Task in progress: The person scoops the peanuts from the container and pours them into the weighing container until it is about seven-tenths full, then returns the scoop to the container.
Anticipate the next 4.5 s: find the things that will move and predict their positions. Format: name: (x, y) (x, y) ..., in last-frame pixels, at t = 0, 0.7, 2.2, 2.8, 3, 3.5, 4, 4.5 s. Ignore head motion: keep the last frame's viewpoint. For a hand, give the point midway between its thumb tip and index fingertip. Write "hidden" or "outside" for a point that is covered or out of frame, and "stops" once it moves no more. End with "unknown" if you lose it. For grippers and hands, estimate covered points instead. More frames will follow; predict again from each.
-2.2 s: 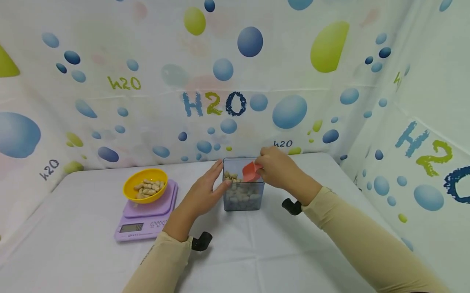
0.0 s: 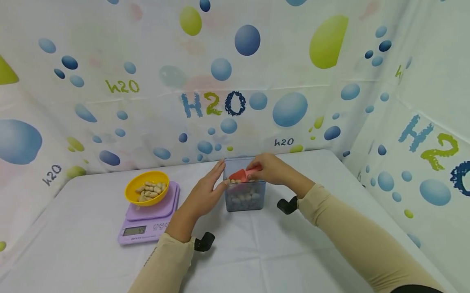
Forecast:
pink plastic scoop: (240, 175) (242, 173) (204, 156) (161, 176) (162, 176) (160, 176) (167, 176) (203, 163)
left hand: (221, 171) (222, 171) (143, 175) (130, 188) (130, 189) unknown
right hand: (240, 175) (246, 171) (211, 154) (168, 173) (166, 175) (164, 174) (172, 172) (208, 162)

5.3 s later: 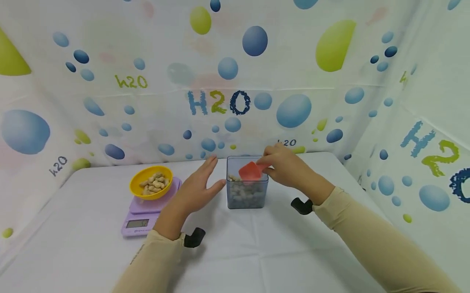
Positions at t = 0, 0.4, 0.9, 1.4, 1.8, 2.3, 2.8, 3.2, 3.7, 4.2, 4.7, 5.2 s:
pink plastic scoop: (251, 171) (249, 174) (246, 176) (246, 177) (241, 177) (243, 175) (243, 171) (246, 170) (250, 168) (246, 159) (210, 155) (170, 169)
left hand: (216, 168) (228, 170) stops
right hand: (254, 170) (250, 172) (246, 176) (247, 175) (242, 176) (244, 174) (245, 170) (250, 169) (257, 166) (252, 157) (218, 153) (177, 166)

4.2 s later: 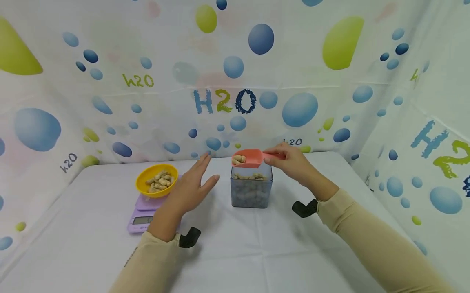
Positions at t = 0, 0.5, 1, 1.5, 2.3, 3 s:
pink plastic scoop: (250, 158) (215, 153) (175, 168) (164, 175) (202, 159) (255, 163)
left hand: (210, 165) (161, 168) (138, 178) (140, 181) (141, 176) (215, 164)
right hand: (257, 156) (223, 152) (183, 165) (165, 173) (208, 158) (259, 160)

